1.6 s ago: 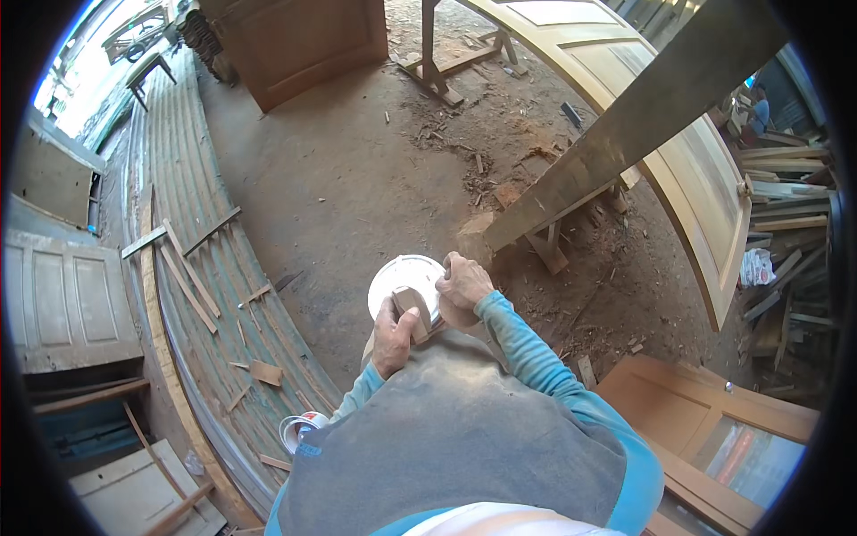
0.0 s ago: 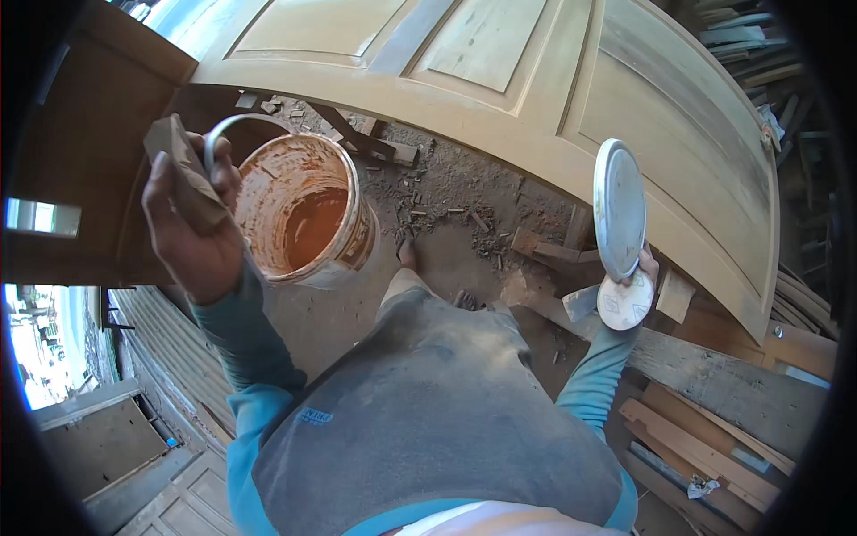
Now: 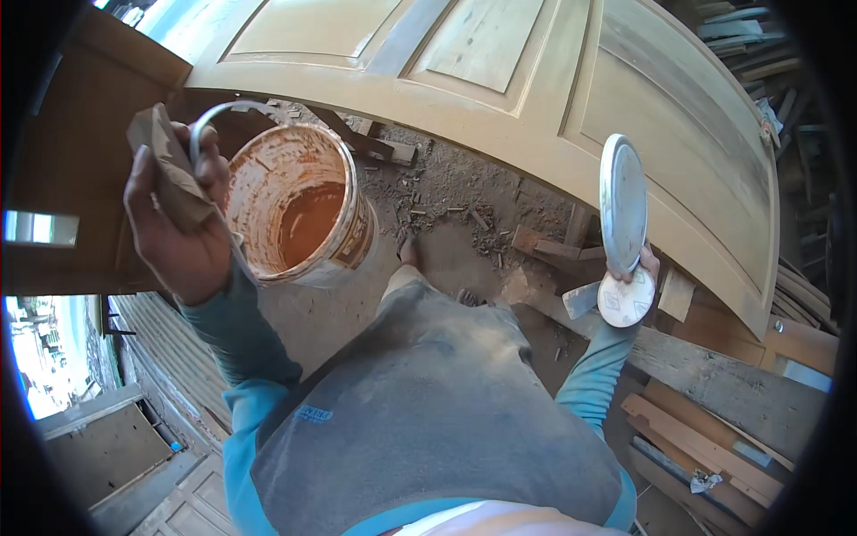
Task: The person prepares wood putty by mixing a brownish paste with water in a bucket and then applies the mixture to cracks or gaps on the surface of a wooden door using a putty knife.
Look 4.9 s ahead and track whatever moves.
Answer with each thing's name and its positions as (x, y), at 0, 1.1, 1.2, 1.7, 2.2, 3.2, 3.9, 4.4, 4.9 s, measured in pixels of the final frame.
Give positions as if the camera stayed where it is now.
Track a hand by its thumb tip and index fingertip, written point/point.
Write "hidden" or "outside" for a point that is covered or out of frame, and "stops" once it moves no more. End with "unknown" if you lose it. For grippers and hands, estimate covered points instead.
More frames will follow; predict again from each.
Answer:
white bucket of brown putty: (297, 204) outside outside outside outside outside outside outside outside
white bucket lid: (623, 206) (620, 138) (613, 131) (549, 92) (536, 89) (541, 78) stops
folded brown sandpaper block: (170, 166) (263, 17) (262, 27) (406, 49) (421, 46) (448, 41) stops
round sanding disc: (625, 296) (549, 194) (550, 194) (548, 158) (543, 145) (455, 79) (290, 46) (307, 23) (300, 25)
metal putty knife: (584, 300) (488, 197) (491, 199) (501, 183) (501, 172) hidden hidden hidden (571, 177)
left hand: (133, 162)/(178, 121) (259, 7)/(267, 4) (258, 19)/(266, 14) (413, 63)/(408, 47) (469, 76)/(471, 46) (434, 65)/(454, 68) (286, 14)/(305, 23) outside outside
right hand: (649, 254)/(635, 246) (580, 152)/(551, 126) (577, 153)/(549, 130) (562, 124)/(553, 129) (561, 102)/(559, 114) (490, 45)/(490, 59) (490, 88)/(510, 67) (570, 114)/(576, 99) (589, 195)/(580, 179)

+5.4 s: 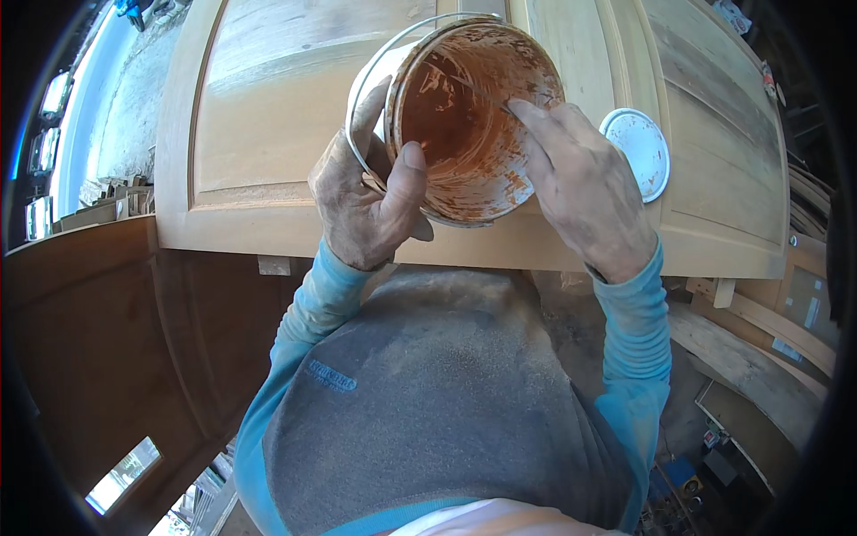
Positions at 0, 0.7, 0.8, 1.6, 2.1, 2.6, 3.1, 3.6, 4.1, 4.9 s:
white bucket of brown putty: (458, 121) (451, 130) (447, 127) (427, 102) (402, 111) stops
round sanding disc: (420, 228) (408, 238) (404, 236) (350, 190) (268, 148) (600, 319) (617, 407) (654, 406) (619, 421) (568, 437)
metal putty knife: (514, 113) (437, 88) (440, 107) (511, 103) (651, 286) (616, 445) (584, 479) (613, 484) (597, 467) (589, 484)
left hand: (413, 145)/(380, 82) (398, 167)/(370, 104) (392, 165)/(366, 100) (338, 108)/(328, 64) (264, 87)/(280, 78) (676, 295)/(680, 268) (637, 407)/(640, 399) (663, 410)/(667, 406) (572, 335)/(578, 323) (583, 422)/(580, 412)
right hand: (537, 144)/(529, 112) (437, 131)/(438, 127) (443, 139)/(442, 135) (536, 153)/(533, 131) (637, 315)/(636, 301) (606, 445)/(601, 439) (589, 470)/(583, 464) (615, 479)/(611, 475) (597, 462)/(593, 459) (591, 477)/(586, 478)

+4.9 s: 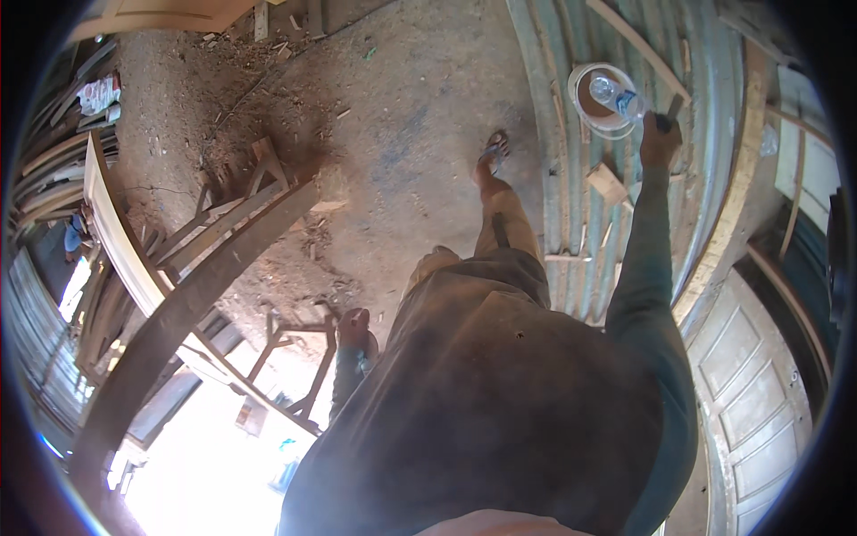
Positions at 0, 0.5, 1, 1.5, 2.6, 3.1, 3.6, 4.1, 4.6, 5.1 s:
round sanding disc: (371, 346) hidden hidden hidden (323, 449) (303, 452) (285, 456) (282, 449) (279, 448) hidden
metal putty knife: (671, 111) (424, 226) (347, 426) (329, 430) (261, 414) (255, 399) (231, 419) (256, 428) (255, 416) hidden
clear plastic Aqua water bottle: (615, 96) (419, 258) (377, 419) (352, 423) (309, 450) (292, 456) (273, 456) (268, 441) stops
blue bottle cap: hidden (446, 235) (359, 427) (328, 430) (267, 419) (259, 406) stops
left hand: (365, 311)/(359, 308) (393, 331)/(367, 322) (396, 403)/(381, 403) (369, 410)/(363, 407) (307, 448)/(310, 440) (290, 454)/(293, 445) (274, 456)/(271, 445) (273, 448)/(265, 431) (274, 448)/(264, 430) (280, 445)/(266, 433)
right hand: (645, 112)/(655, 115) (432, 254)/(436, 237) (361, 438)/(360, 418) (335, 436)/(332, 425) (269, 417)/(267, 411) (261, 402)/(256, 397) (233, 421)/(231, 417) (250, 427)/(250, 426) (249, 417)/(249, 414) (255, 417)/(256, 414)

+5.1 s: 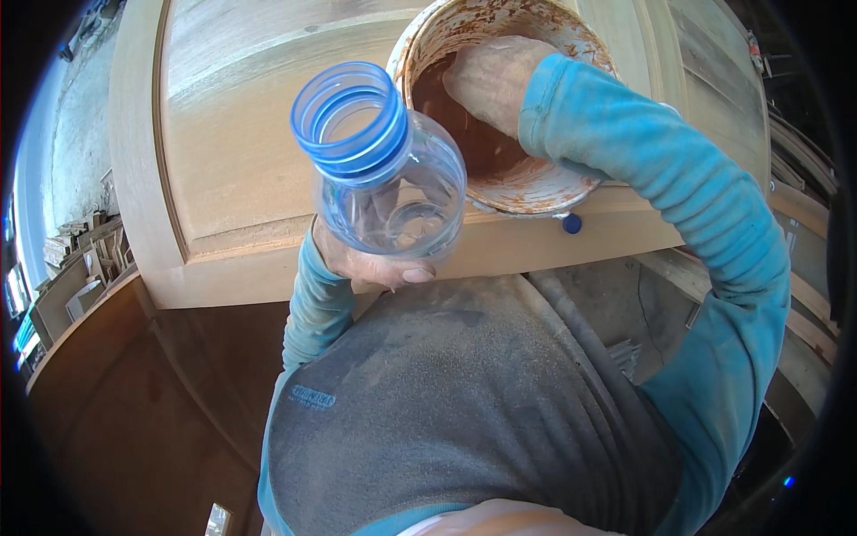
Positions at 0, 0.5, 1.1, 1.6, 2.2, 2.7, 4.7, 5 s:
metal putty knife: hidden hidden hidden hidden (555, 83) (567, 121) (571, 129) (571, 127)
clear plastic Aqua water bottle: (386, 174) (361, 199) (357, 210) (367, 183) (377, 179) (411, 220) (473, 222) (467, 216)
left hand: (411, 289)/(395, 140) (404, 276)/(385, 153) (414, 286)/(377, 163) (418, 291)/(397, 149) (388, 281)/(333, 149) (368, 303)/(352, 189) (421, 306)/(418, 188) (415, 303)/(405, 186)
right hand: (484, 103)/(472, 97) (464, 127)/(457, 122) (500, 152)/(491, 143) (511, 104)/(500, 94) (616, 106)/(607, 94) (614, 152)/(610, 129) (611, 163)/(610, 148) (606, 159)/(606, 146)

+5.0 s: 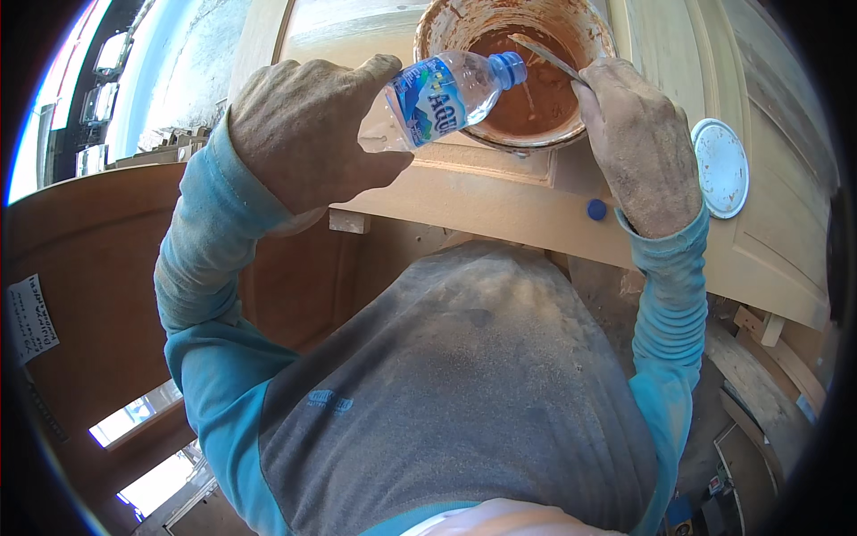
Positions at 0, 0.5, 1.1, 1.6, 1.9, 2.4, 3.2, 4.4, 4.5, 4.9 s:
round sanding disc: (297, 222) (298, 222) (288, 214) (289, 231) (291, 231) (291, 232) (288, 226) (349, 153) (346, 158) (360, 180)
metal putty knife: (549, 58) (551, 60) (562, 74) (570, 82) (575, 85) (573, 84) (570, 82) (568, 18) (570, 13) (611, 10)
clear plastic Aqua water bottle: (437, 99) (439, 99) (420, 97) (401, 118) (410, 120) (424, 119) (421, 111) (338, 89) (336, 92) (342, 86)
left hand: (379, 156)/(392, 66) (380, 159)/(392, 67) (366, 163)/(376, 67) (375, 172)/(387, 79) (377, 170)/(389, 75) (382, 164)/(393, 69) (384, 159)/(391, 65) (383, 107)/(350, 65) (373, 110)/(331, 69) (351, 121)/(324, 115)
right hand: (589, 91)/(592, 82) (587, 92)/(594, 83) (594, 105)/(599, 98) (603, 121)/(601, 99) (600, 121)/(601, 102) (597, 115)/(605, 112) (594, 111)/(604, 110) (590, 40)/(603, 34) (594, 37)/(608, 31) (629, 47)/(637, 34)

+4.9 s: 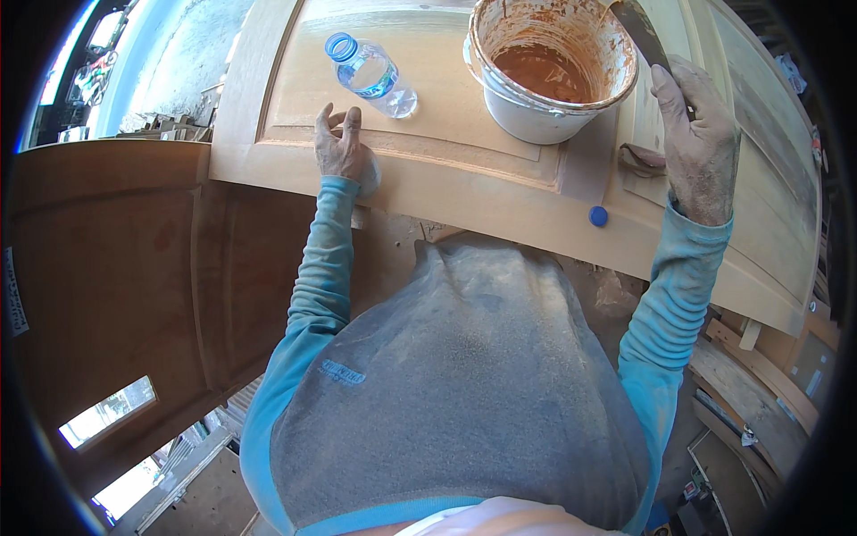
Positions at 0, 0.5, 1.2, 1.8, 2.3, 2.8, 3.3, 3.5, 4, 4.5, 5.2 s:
metal putty knife: (645, 40) (661, 79) (619, 48) (577, 38) (586, 48) (586, 51) (586, 52) (582, 50) (589, 51) (612, 60) (591, 51)
blue bottle cap: (599, 216) (599, 216) (317, 49) (343, 41) (349, 42) (370, 33) (358, 26) (354, 24) (360, 15) (371, 14) (358, 27)
left hand: (361, 112)/(330, 105) (570, 223)/(584, 193) (345, 67)/(317, 37) (351, 55)/(341, 23) (368, 52)/(346, 28) (379, 42)/(368, 26) (360, 33)/(354, 16) (346, 29)/(349, 12) (383, 14)/(361, 8) (393, 15)/(372, 5) (356, 27)/(352, 15)
right hand: (658, 73)/(662, 63) (675, 103)/(672, 93) (639, 78)/(640, 68) (600, 67)/(604, 63) (602, 74)/(609, 73) (602, 79)/(609, 75) (600, 75)/(607, 76) (594, 72)/(600, 77) (599, 74)/(605, 79) (613, 83)/(615, 90) (597, 74)/(605, 87)

